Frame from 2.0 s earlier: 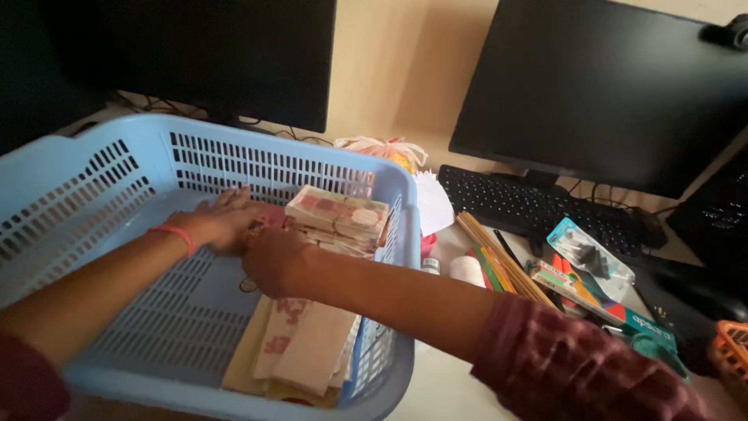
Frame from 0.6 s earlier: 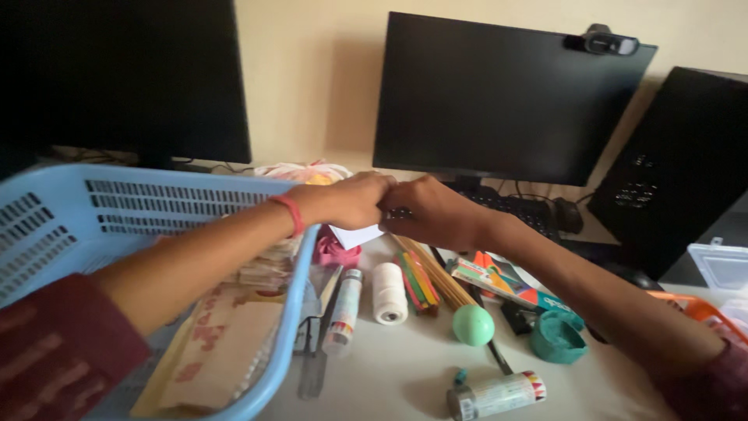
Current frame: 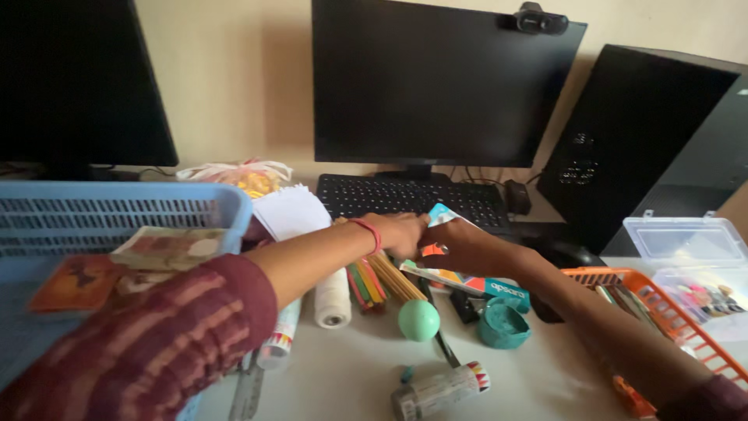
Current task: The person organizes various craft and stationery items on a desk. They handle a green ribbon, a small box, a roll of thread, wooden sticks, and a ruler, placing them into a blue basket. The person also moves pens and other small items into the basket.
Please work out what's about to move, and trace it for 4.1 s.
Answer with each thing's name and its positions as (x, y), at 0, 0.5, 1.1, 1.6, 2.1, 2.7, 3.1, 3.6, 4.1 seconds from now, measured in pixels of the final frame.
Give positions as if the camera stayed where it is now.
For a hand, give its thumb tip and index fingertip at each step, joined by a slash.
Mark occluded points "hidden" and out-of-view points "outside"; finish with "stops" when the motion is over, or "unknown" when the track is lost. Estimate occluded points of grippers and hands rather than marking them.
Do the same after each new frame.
long teal Apsara stationery box: (465, 283) (462, 281) (444, 242) (355, 217) (163, 234) (32, 316) (21, 400) outside outside
left hand: (420, 262)/(424, 224) (406, 283)/(419, 255) (379, 228)/(393, 216) (268, 199)/(293, 182) (68, 217)/(105, 193) outside/(10, 266) outside outside outside
right hand: (426, 265)/(424, 254) (470, 296)/(465, 275) (449, 253)/(435, 232) (352, 226)/(349, 203) (147, 254)/(170, 229) (24, 331)/(79, 301) outside/(33, 397) outside outside

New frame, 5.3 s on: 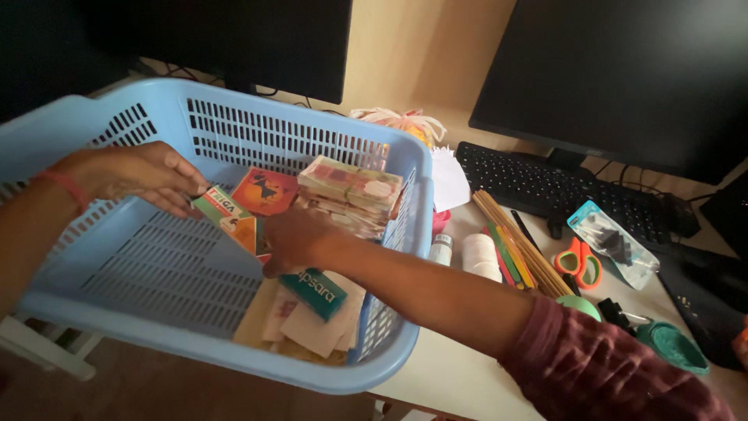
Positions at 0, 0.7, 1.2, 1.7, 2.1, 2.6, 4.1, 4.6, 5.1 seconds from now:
long teal Apsara stationery box: (267, 249) (241, 239) (203, 249) (188, 256) (133, 229) (146, 223) (138, 207) stops
left hand: (205, 185)/(208, 192) (187, 175)/(189, 168) (198, 190)/(197, 179) (213, 240)/(205, 227) (171, 211)/(186, 185) (144, 237)/(147, 211) (257, 176)/(258, 169) (406, 166)/(412, 151) (454, 208)/(466, 197)
right hand: (270, 274)/(275, 253) (249, 257)/(258, 251) (251, 308)/(208, 268) (255, 328)/(193, 304) (228, 315)/(179, 289) (157, 318)/(137, 315) (302, 221)/(267, 184) (429, 170)/(413, 172) (514, 207)/(498, 205)

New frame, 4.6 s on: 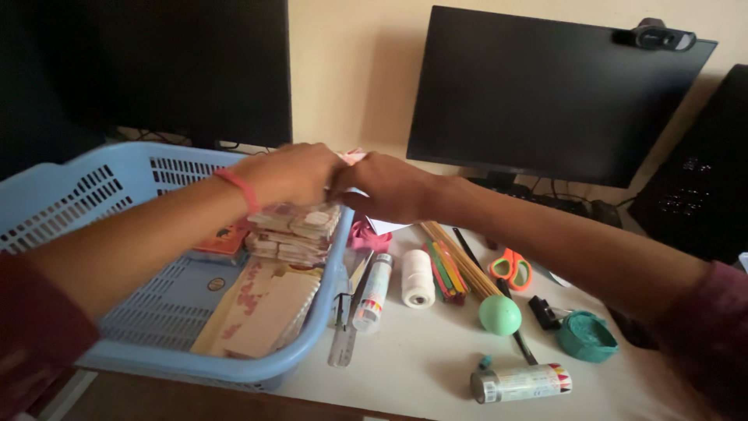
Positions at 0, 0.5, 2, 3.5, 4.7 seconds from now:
small white paper pad: (388, 222) (388, 222) (380, 200) (454, 226) (447, 218)
bundle of wooden sticks: (463, 262) (463, 262) (463, 262) (463, 262) (508, 242)
left hand: (331, 201)/(337, 188) (389, 233)/(401, 222) (344, 252)/(348, 245) (398, 267)/(396, 263) (437, 261)/(443, 257)
right hand: (340, 202)/(329, 205) (427, 226)/(416, 225) (365, 248)/(356, 221) (461, 267)/(459, 246) (524, 249)/(517, 233)

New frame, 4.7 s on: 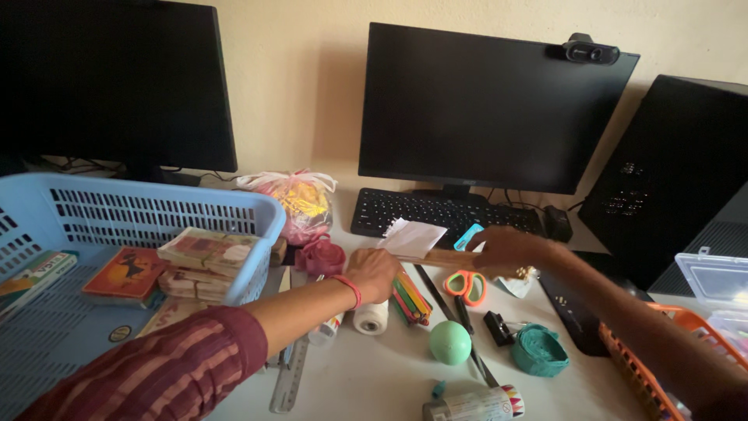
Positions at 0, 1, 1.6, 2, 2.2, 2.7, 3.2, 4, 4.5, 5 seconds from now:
bundle of wooden sticks: (453, 260) (462, 272) stops
thin black hacksaw blade: (453, 322) (453, 322) (447, 292) (462, 264) (496, 251) (379, 233) (214, 213) (137, 222) (137, 228) (36, 239)
left hand: (384, 283)/(391, 278) (422, 303)/(423, 298) (438, 315)/(424, 310) (403, 281)/(395, 279) (394, 255)/(388, 250) (349, 217)/(354, 210) (226, 195)/(215, 198) (74, 228)/(67, 241) (100, 226)/(98, 235) (42, 232)/(39, 241)
right hand: (473, 265)/(467, 248) (433, 295)/(445, 285) (434, 270)/(431, 264) (476, 268)/(467, 258) (479, 251)/(469, 241) (412, 228)/(401, 212) (286, 206)/(274, 192) (171, 300)/(234, 304) (221, 300)/(265, 302) (179, 258)/(161, 233)

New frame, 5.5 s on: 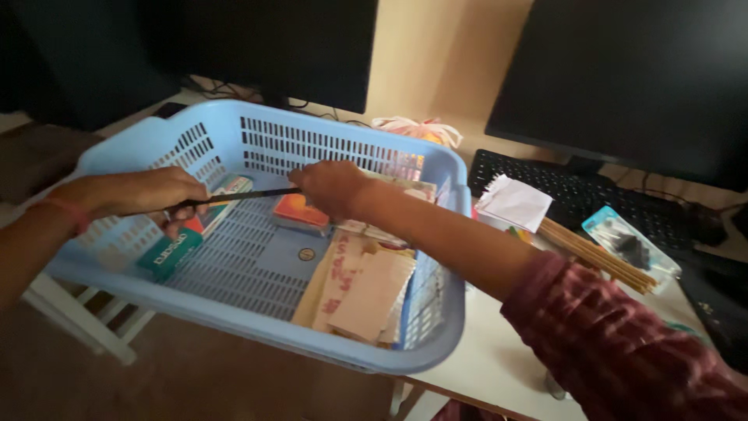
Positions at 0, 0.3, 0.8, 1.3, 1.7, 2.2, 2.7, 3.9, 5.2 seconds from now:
thin black hacksaw blade: (269, 193) (289, 190) (311, 167) (308, 211) (271, 275) (263, 328) (239, 316) hidden hidden
left hand: (206, 193)/(194, 217) (210, 184)/(208, 193) (249, 160)/(254, 158) (237, 192)/(248, 191) (206, 255)/(216, 254) (199, 301)/(211, 304) (242, 276)/(239, 278) (439, 158)/(452, 135) (578, 272)/(584, 246)
right hand: (313, 201)/(301, 184) (309, 197)/(323, 190) (332, 176)/(331, 171) (313, 209)/(316, 208) (318, 288)/(306, 284) (309, 341)/(296, 340) (295, 308)/(283, 303) (455, 182)/(452, 148) (631, 263)/(606, 256)

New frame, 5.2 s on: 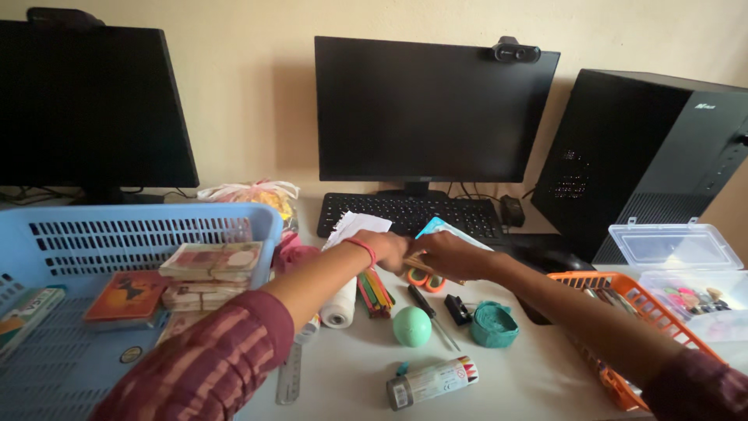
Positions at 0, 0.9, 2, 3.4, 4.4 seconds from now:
bundle of wooden sticks: (423, 264) (426, 249) (410, 227) (370, 189) (109, 208)
left hand: (401, 278)/(407, 254) (384, 278)/(389, 263) (394, 274)/(395, 246) (343, 195)/(342, 183) (98, 209)/(113, 194)
right hand: (424, 260)/(408, 259) (462, 261)/(454, 250) (424, 210)/(415, 211) (401, 208)/(406, 187) (173, 218)/(161, 202)

